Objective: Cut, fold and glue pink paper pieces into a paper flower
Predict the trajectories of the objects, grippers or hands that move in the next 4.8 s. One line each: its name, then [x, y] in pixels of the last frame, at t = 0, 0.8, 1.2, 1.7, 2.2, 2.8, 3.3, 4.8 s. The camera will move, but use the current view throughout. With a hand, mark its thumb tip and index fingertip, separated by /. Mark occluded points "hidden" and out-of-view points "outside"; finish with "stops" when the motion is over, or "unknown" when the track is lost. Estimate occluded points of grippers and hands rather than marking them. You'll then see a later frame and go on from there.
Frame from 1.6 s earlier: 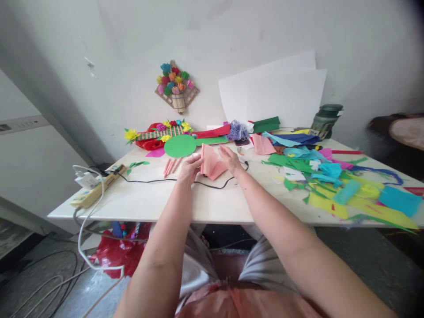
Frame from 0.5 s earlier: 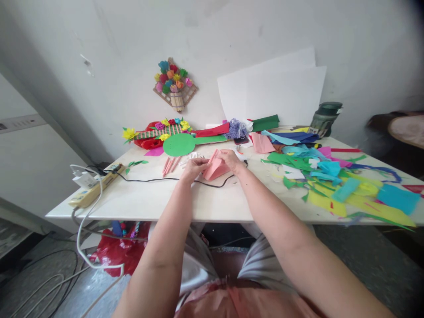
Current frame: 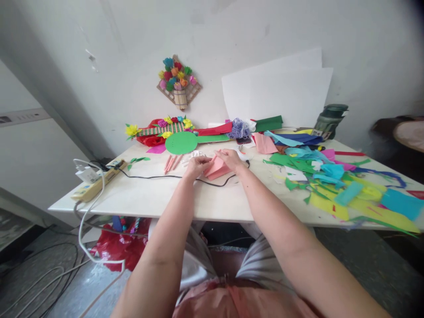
left hand: [213, 164]/[213, 162] [212, 161]/[212, 162] [209, 160]/[208, 156] [207, 160]/[203, 163] [204, 158]/[200, 160] [200, 153]/[199, 157] [199, 153]/[198, 157] [199, 153]/[197, 154]
right hand: [216, 152]/[226, 158] [219, 150]/[224, 158] [222, 147]/[226, 155] [225, 146]/[228, 153] [224, 145]/[225, 153] [222, 147]/[224, 155] [220, 149]/[220, 154] [220, 152]/[222, 155]

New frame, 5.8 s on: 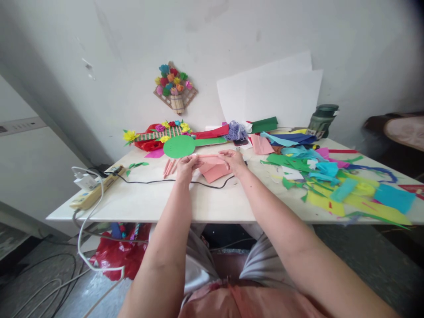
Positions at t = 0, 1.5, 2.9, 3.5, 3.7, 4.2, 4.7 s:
left hand: [199, 156]/[197, 158] [200, 156]/[199, 158] [202, 157]/[200, 158] [201, 156]/[199, 154] [205, 159]/[204, 157] [207, 161]/[205, 163] [203, 158]/[203, 158]

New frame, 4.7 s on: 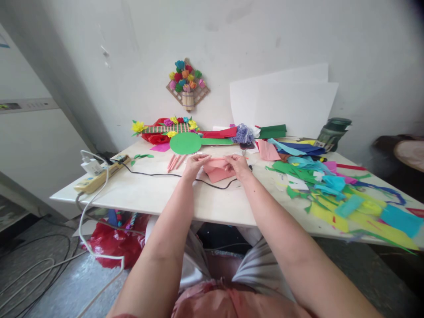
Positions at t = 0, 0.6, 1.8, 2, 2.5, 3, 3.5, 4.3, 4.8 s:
right hand: [223, 155]/[226, 159] [219, 160]/[218, 156] [215, 163]/[215, 159] [215, 165]/[214, 157] [215, 163]/[213, 163] [217, 161]/[216, 160] [220, 158]/[221, 160] [224, 155]/[225, 159] [223, 157]/[223, 156]

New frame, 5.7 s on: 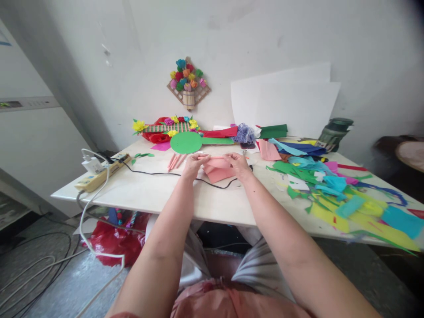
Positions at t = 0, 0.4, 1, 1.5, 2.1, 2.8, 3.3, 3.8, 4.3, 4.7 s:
left hand: [210, 157]/[209, 157] [214, 161]/[213, 159] [215, 162]/[213, 160] [214, 161]/[212, 161] [211, 158]/[210, 161] [215, 162]/[213, 164] [217, 164]/[213, 167] [217, 163]/[212, 168] [219, 165]/[217, 165] [218, 163]/[215, 165]
right hand: [223, 156]/[224, 156] [218, 162]/[218, 162] [217, 163]/[216, 163] [219, 161]/[219, 160] [224, 156]/[225, 157] [225, 156]/[226, 155] [227, 154]/[227, 154] [226, 153]/[227, 155] [221, 158]/[223, 160] [227, 153]/[228, 156]

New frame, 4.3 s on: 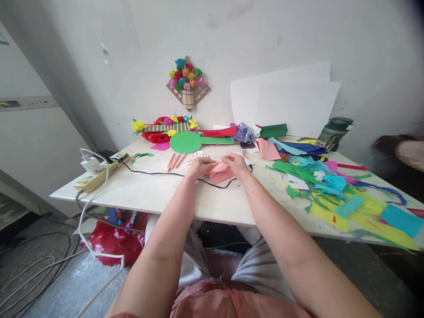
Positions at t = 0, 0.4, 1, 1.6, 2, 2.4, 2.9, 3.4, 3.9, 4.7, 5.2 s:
pink crepe paper strip: [220, 170] [221, 169] [221, 170] [218, 165] [215, 162] [216, 162] [213, 153] [209, 156] [208, 155] [206, 149] [206, 152]
left hand: [218, 164]/[217, 164] [218, 163]/[215, 165] [218, 166]/[215, 167] [209, 157]/[208, 160] [202, 153]/[202, 156] [206, 153]/[204, 157] [205, 152]/[201, 155] [200, 150]/[198, 154] [197, 148]/[196, 153] [192, 147]/[192, 151] [196, 149]/[195, 152]
right hand: [221, 157]/[222, 160] [226, 152]/[228, 156] [222, 157]/[224, 159] [229, 151]/[228, 154] [235, 151]/[231, 156] [235, 160]/[228, 158] [218, 171]/[210, 169] [218, 171]/[216, 172] [217, 169]/[217, 169] [226, 156]/[224, 157] [216, 162]/[215, 165]

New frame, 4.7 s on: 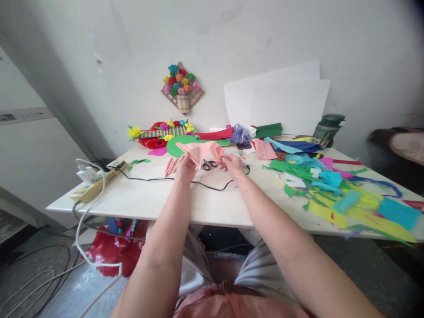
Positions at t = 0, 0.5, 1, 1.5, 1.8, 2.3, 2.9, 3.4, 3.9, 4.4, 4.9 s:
black-handled scissors: [207, 164] [207, 164] [206, 167] [212, 170] [218, 168] [224, 170] [224, 169] [220, 170] stops
right hand: [222, 158]/[221, 159] [213, 165]/[212, 167] [211, 170]/[209, 171] [216, 173]/[213, 169] [222, 173]/[220, 171] [222, 177]/[222, 174] [223, 177]/[223, 171] [214, 175]/[217, 172] [211, 174]/[213, 172] stops

